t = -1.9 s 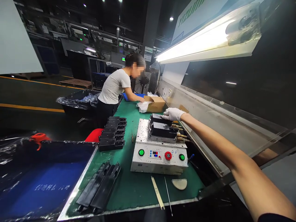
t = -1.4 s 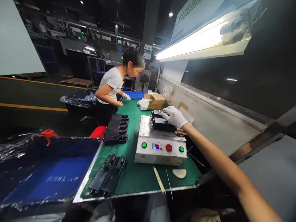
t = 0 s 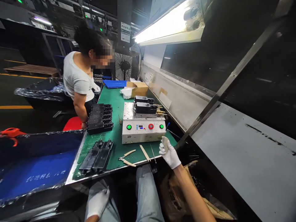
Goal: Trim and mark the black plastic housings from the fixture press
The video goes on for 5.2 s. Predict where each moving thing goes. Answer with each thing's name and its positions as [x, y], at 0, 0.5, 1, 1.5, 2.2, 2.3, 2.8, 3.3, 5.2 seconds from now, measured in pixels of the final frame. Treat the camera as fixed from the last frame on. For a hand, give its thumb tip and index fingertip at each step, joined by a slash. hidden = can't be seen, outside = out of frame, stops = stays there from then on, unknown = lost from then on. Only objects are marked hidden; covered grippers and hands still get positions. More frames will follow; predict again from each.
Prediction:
half-round cream marking chalk: [165, 144] [162, 120] [137, 184] [142, 190] [145, 184] [148, 185] [151, 185] [155, 183] [170, 216]
left hand: [109, 188]/[109, 195] [111, 185]/[111, 194] [114, 152]/[117, 141] [136, 166]/[139, 164] [138, 168]/[141, 169] [138, 168]/[142, 169] [148, 169]/[147, 164] [151, 168]/[149, 163] [145, 172]/[147, 178]
right hand: [168, 140]/[162, 140] [160, 118]/[157, 120] [136, 176]/[133, 179] [143, 181]/[141, 195] [148, 177]/[140, 177] [148, 178]/[141, 178] [153, 179]/[145, 184] [157, 177]/[149, 178] [166, 201]/[148, 221]

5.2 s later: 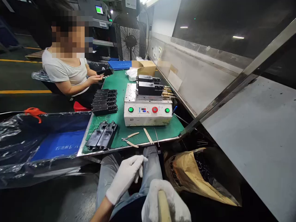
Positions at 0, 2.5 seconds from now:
left hand: [143, 155]/[147, 160] [118, 156]/[115, 157]
right hand: [158, 191]/[139, 204] [140, 81]/[140, 82]

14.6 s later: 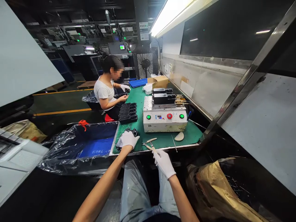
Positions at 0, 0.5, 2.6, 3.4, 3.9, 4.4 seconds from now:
cream-handled trimming knife: [154, 150] [154, 166] [174, 201] [177, 199] [191, 178] [176, 192]
black plastic housing: [133, 135] [131, 143] [153, 176] [160, 194] [168, 216] [168, 202]
left hand: [139, 136]/[131, 136] [136, 140]/[130, 137] [148, 165]/[157, 165] [158, 179]/[165, 190] [164, 189]/[173, 202] [162, 186]/[169, 186]
right hand: [153, 152]/[152, 154] [155, 167]/[150, 170] [172, 199]/[175, 208] [177, 197]/[183, 209] [190, 178]/[192, 189] [175, 193]/[169, 193]

